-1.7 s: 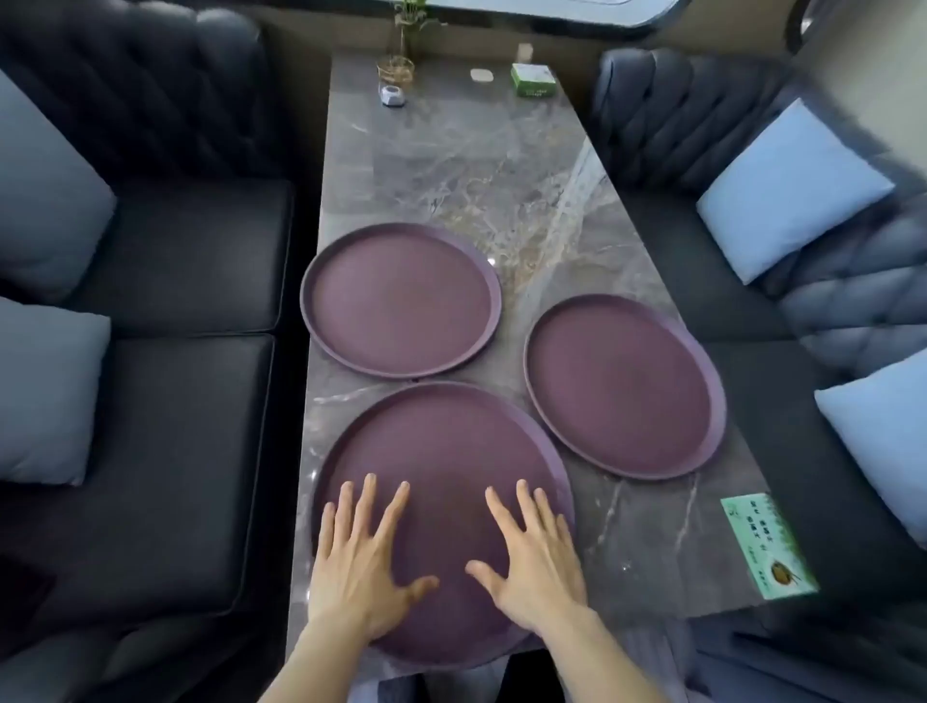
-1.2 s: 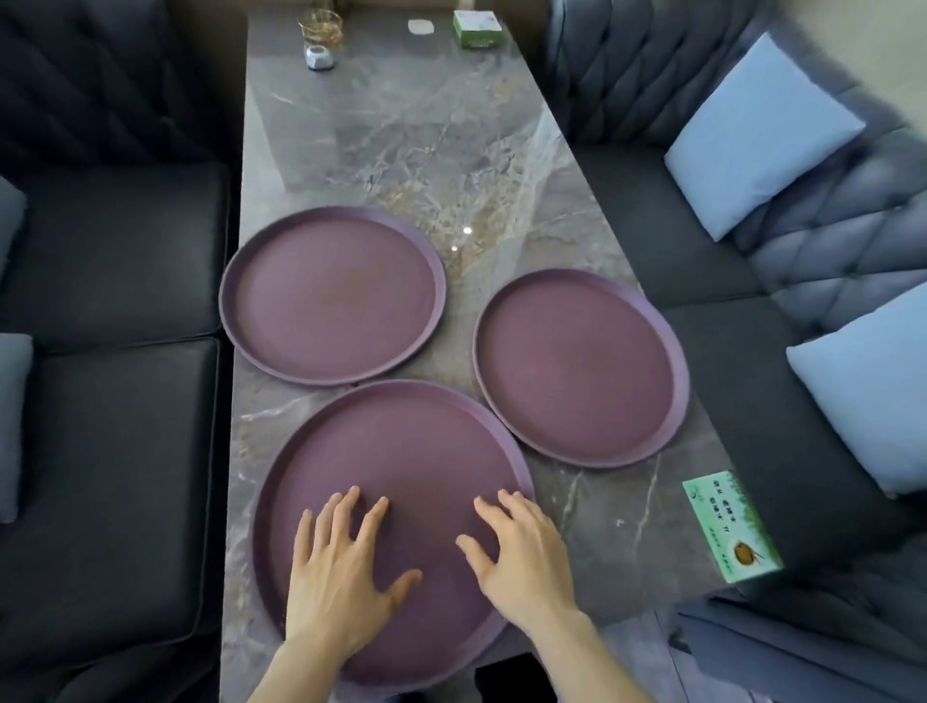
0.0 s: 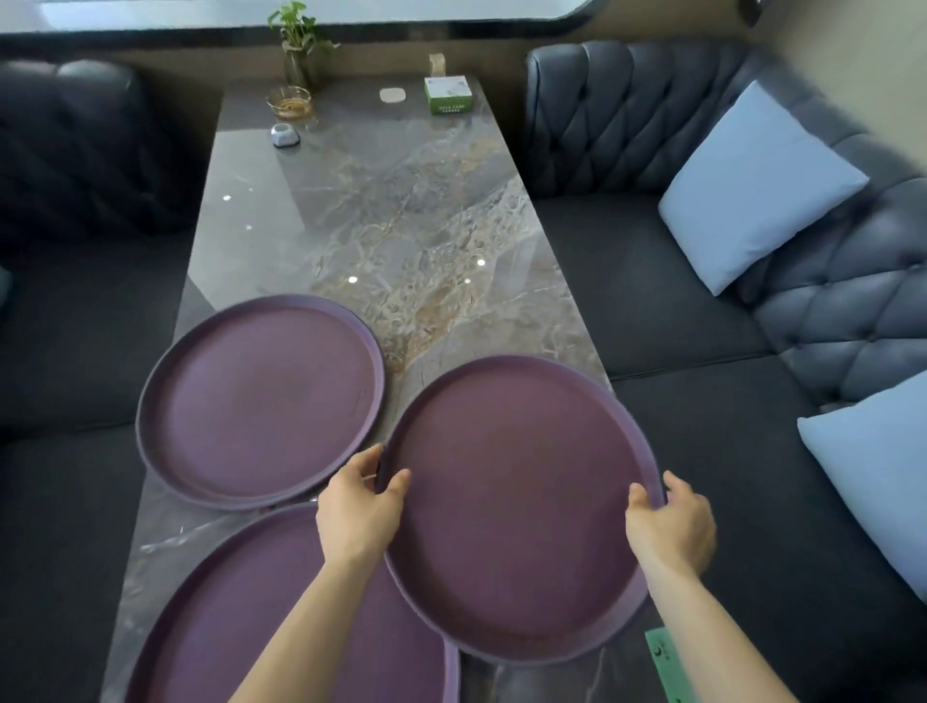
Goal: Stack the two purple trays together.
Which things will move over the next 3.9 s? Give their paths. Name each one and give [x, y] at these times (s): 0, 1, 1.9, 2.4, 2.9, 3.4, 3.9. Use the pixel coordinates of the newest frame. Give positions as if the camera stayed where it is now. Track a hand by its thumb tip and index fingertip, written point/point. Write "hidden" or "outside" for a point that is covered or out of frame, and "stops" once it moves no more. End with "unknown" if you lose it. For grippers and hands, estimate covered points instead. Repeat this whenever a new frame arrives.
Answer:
round purple tray: [520, 509] [331, 677] [352, 652] [355, 642] stops
round purple tray: [261, 401] [261, 401] [261, 401] [261, 401] [260, 402] [268, 415] [280, 621]
left hand: [405, 471]/[378, 444] outside/[104, 682] outside/[130, 682] [147, 580]/[128, 551] [159, 433]/[107, 435] [125, 456]/[97, 416] [99, 653]/[74, 612]
right hand: [638, 486]/[670, 476] [407, 686]/[455, 642] outside/[420, 655] [376, 576]/[404, 531] [345, 374]/[380, 358] [388, 372]/[407, 358] [432, 594]/[441, 582]

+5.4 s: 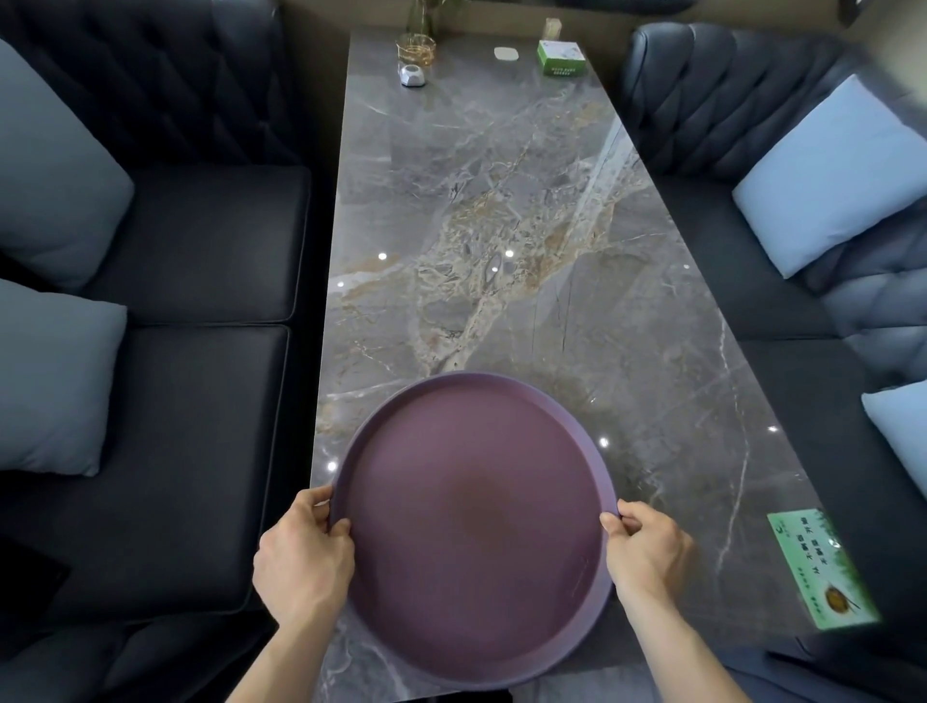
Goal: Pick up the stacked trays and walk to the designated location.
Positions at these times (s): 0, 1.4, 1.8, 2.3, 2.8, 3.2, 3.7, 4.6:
round purple tray: [472, 528] outside hidden hidden hidden hidden hidden hidden
left hand: [342, 522]/[329, 489] outside unknown
right hand: [610, 518]/[615, 509] outside unknown

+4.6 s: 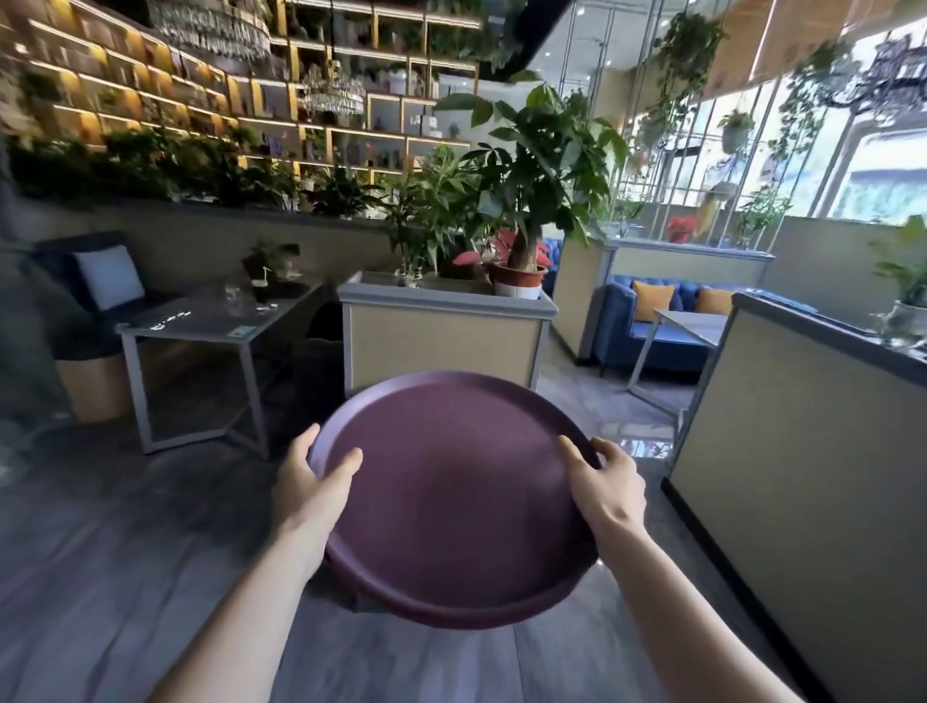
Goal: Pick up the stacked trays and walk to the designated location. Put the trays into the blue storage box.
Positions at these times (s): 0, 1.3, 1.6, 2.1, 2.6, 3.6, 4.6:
round purple tray: [455, 496] [453, 393] [450, 425] [448, 437] stops
left hand: [355, 446]/[315, 421] [415, 379]/[394, 373] [413, 415]/[396, 419] [406, 428]/[396, 430] stops
right hand: [564, 434]/[588, 437] [500, 380]/[510, 382] [502, 418]/[506, 418] [501, 432]/[500, 429] stops

